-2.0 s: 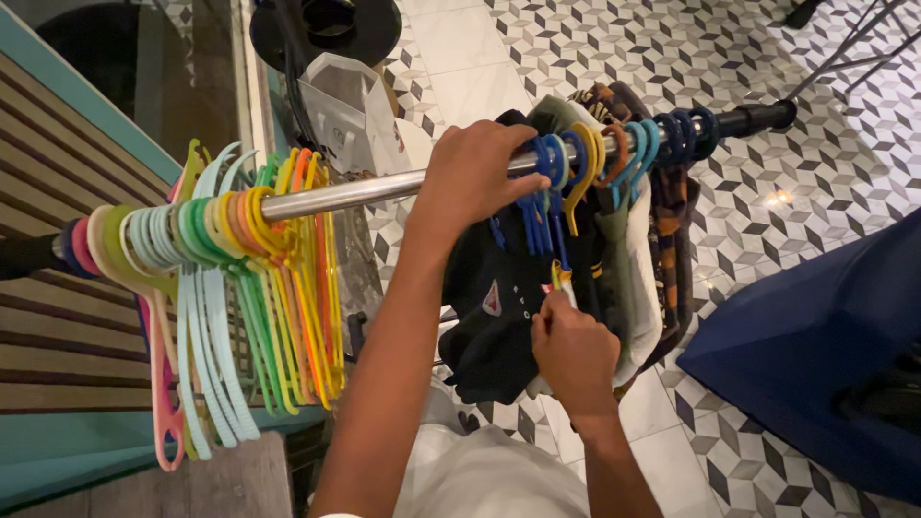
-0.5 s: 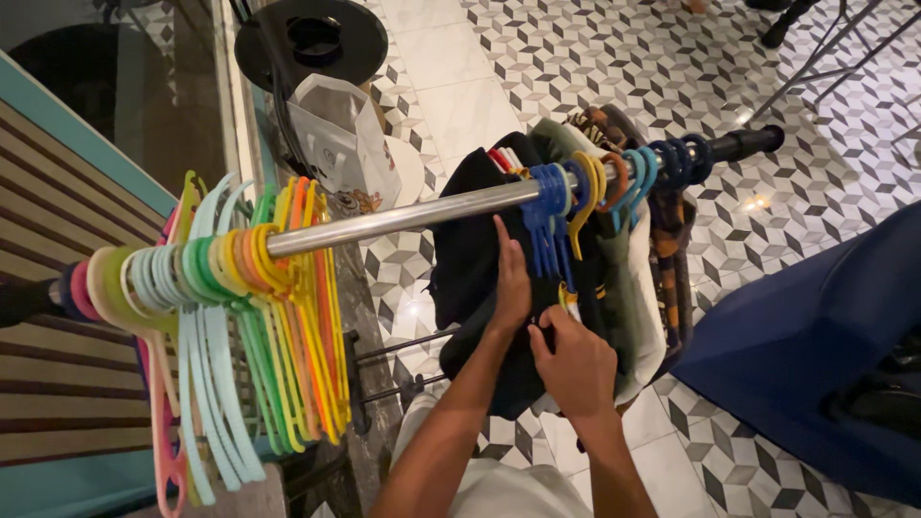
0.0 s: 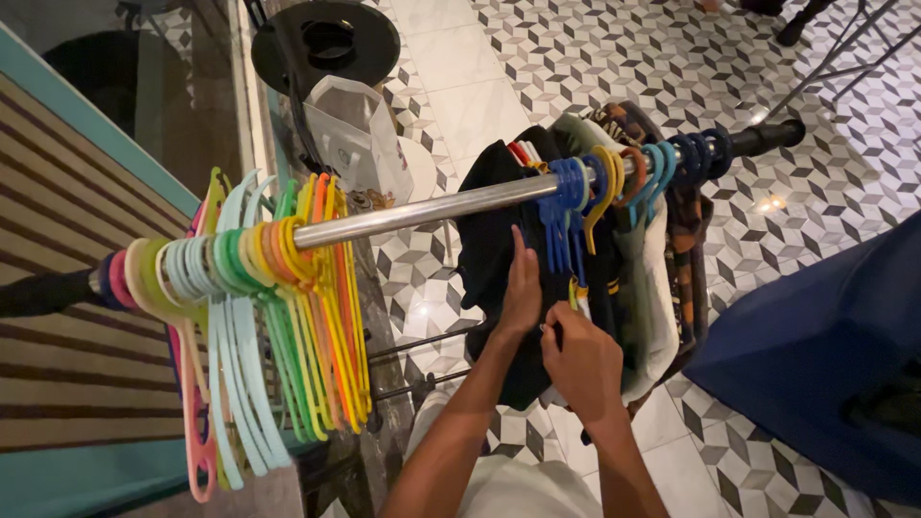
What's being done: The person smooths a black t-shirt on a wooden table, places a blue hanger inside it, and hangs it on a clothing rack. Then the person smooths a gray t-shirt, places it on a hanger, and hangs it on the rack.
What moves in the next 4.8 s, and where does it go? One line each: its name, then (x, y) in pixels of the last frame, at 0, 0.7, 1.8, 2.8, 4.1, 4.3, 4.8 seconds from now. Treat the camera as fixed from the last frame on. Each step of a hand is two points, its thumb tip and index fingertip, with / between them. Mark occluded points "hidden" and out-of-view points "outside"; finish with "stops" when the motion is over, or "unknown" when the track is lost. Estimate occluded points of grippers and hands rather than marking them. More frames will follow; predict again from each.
black t-shirt on a blue hanger: (501, 273) (493, 283) (497, 285) (512, 294) (512, 269) stops
left hand: (531, 252)/(513, 228) (531, 311)/(505, 277) (493, 458)/(491, 428) (431, 451)/(434, 433) outside/(372, 497) outside outside
right hand: (545, 324)/(551, 323) (545, 340)/(545, 333) (509, 370)/(517, 349) (443, 251)/(443, 223) (416, 480)/(407, 471) outside/(393, 513) outside

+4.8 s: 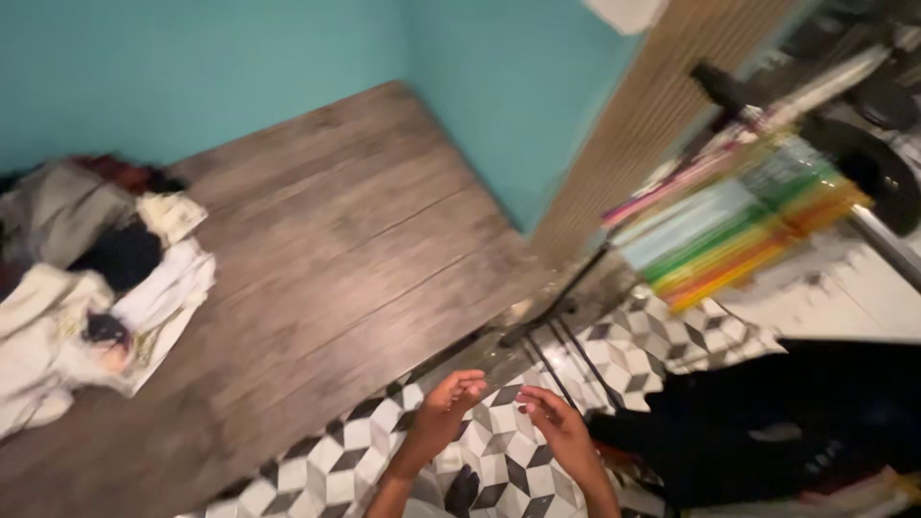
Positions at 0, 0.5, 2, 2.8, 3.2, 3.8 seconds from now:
pile of mixed clothes: (86, 281) (86, 281) (86, 281) (86, 281) (31, 281) outside
left hand: (476, 391)/(481, 378) (309, 443)/(316, 421) outside outside outside outside
right hand: (530, 410)/(521, 393) (397, 424)/(388, 409) (12, 469)/(16, 453) outside outside outside

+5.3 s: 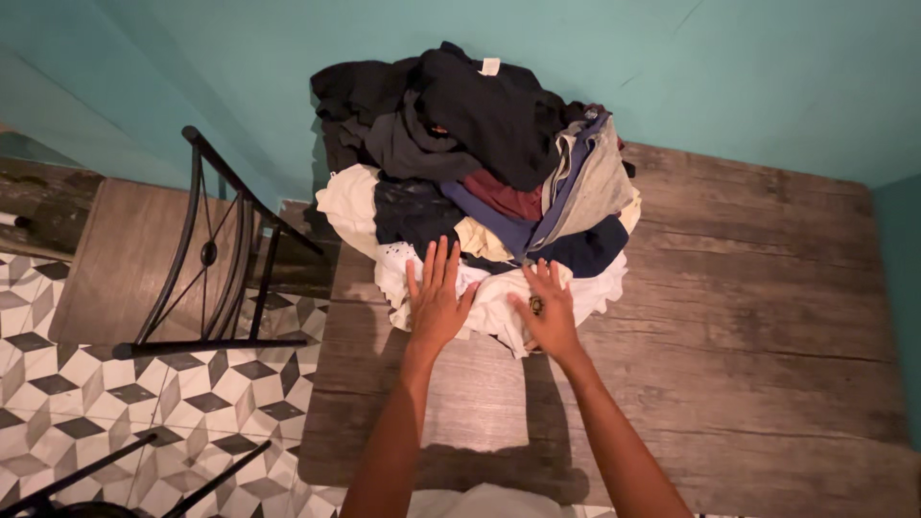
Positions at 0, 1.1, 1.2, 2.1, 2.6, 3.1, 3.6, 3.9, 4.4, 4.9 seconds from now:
gray t-shirt: (591, 184) (591, 184) (598, 187) (596, 187) (575, 164) (579, 210) (564, 230) (572, 253) (587, 295) (610, 295)
left hand: (476, 284)/(455, 244) (474, 284)/(456, 243) (474, 281)/(456, 243) (472, 289)/(457, 247) (459, 265)/(445, 231) (519, 275)/(521, 249) (481, 271)/(484, 256) (537, 339)/(539, 336) (598, 407)/(598, 384) (523, 249)/(514, 210)
right hand: (509, 298)/(525, 266) (575, 235)/(560, 249) (563, 236)/(558, 251) (557, 239)/(559, 252) (604, 163)/(605, 179) (527, 266)/(533, 261) (511, 361)/(518, 327) (571, 314)/(536, 312) (630, 304)/(614, 289) (697, 316)/(686, 282)

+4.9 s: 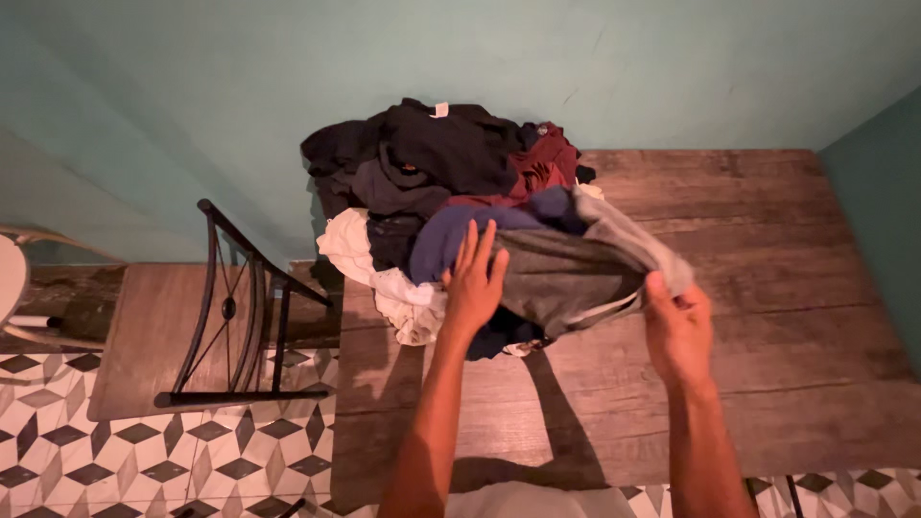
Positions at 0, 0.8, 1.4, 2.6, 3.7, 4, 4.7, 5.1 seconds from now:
gray t-shirt: (583, 273) (784, 371) (848, 426) (562, 369) (663, 440) (646, 443) (643, 427) (746, 240)
left hand: (506, 255)/(493, 224) (494, 281)/(465, 238) (716, 500)/(730, 449) (473, 306)/(481, 279) (563, 502)/(534, 471) (494, 416)/(497, 404) (491, 442)/(488, 428) (531, 244)/(578, 195)
right hand: (656, 277)/(643, 253) (840, 299)/(822, 249) (792, 333)/(837, 278) (656, 391)/(657, 366) (779, 439)/(770, 415) (819, 404)/(814, 390) (787, 436)/(780, 403) outside

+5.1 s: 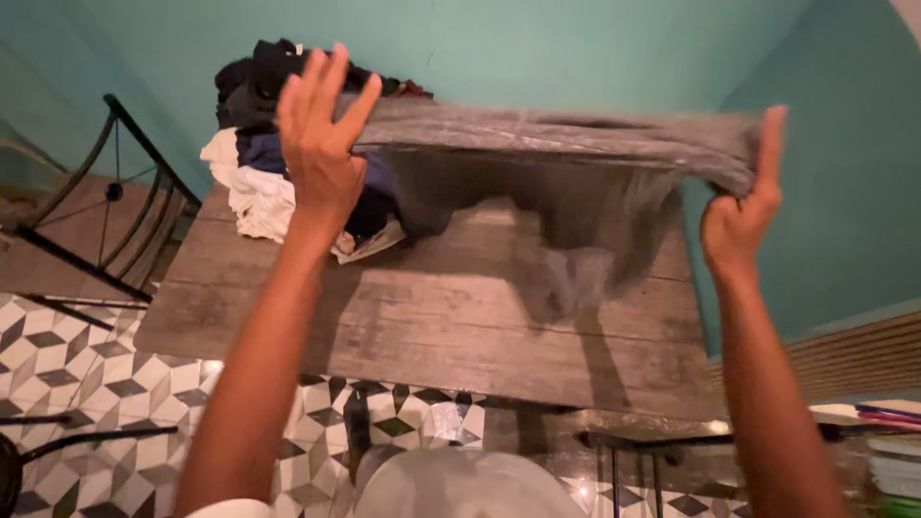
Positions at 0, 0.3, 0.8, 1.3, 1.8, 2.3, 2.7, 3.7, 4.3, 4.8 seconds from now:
gray t-shirt: (547, 180) (518, 242) (527, 309) (554, 278) (571, 234) (597, 230) (536, 241) (527, 245) (525, 272) (529, 297)
left hand: (345, 146)/(376, 104) (368, 312)/(395, 305) (354, 303)/(358, 298) (310, 184)/(314, 175) (354, 177)/(346, 164) (367, 127)/(365, 115) (359, 105)/(351, 94) (383, 314)/(382, 309) (373, 344)/(381, 335) (380, 374)/(373, 360)
right hand: (714, 191)/(738, 152) (650, 299)/(633, 262) (725, 286)/(710, 277) (868, 218)/(841, 203) (886, 196)/(885, 190) outside (831, 84)/(783, 102) (676, 339)/(671, 319) (627, 404)/(618, 380) (610, 459)/(617, 431)

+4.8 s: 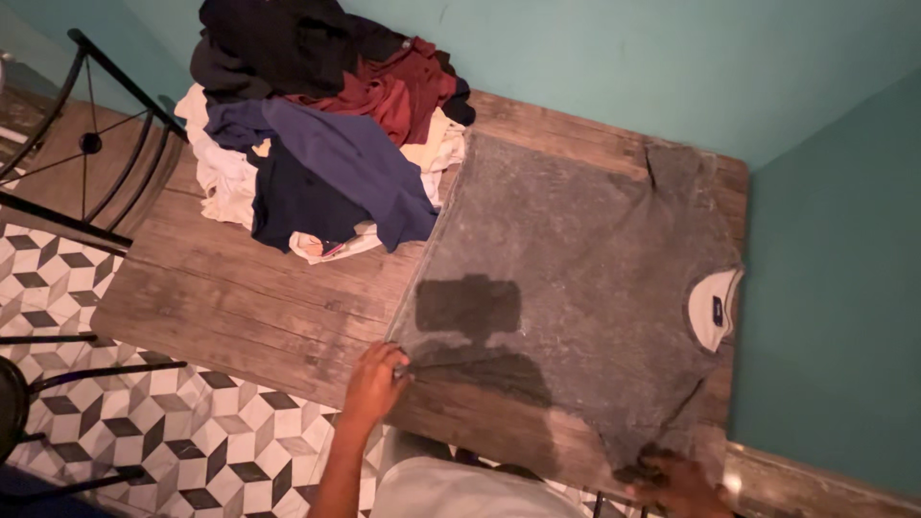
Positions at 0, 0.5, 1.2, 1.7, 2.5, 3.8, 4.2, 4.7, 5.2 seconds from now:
gray t-shirt: (568, 288) (562, 275) (568, 267) (568, 267) (568, 267) (568, 267) (568, 267) (573, 300) (577, 302)
pile of mixed clothes: (324, 132) (324, 132) (324, 132) (314, 114) (301, 100) (305, 153) stops
left hand: (409, 371)/(404, 357) (423, 361)/(423, 349) (444, 225)/(453, 206) (437, 174)/(437, 154) (423, 159)/(415, 145) (480, 231)/(489, 197) (482, 248)/(490, 212) (604, 457)/(620, 442) outside/(668, 489)
right hand: (635, 483)/(643, 452) (513, 375)/(508, 357) (419, 260)/(437, 236) (416, 238)/(450, 212) (420, 236)/(451, 211) (441, 352)/(472, 328) (434, 385)/(467, 360) (679, 491)/(703, 490) outside

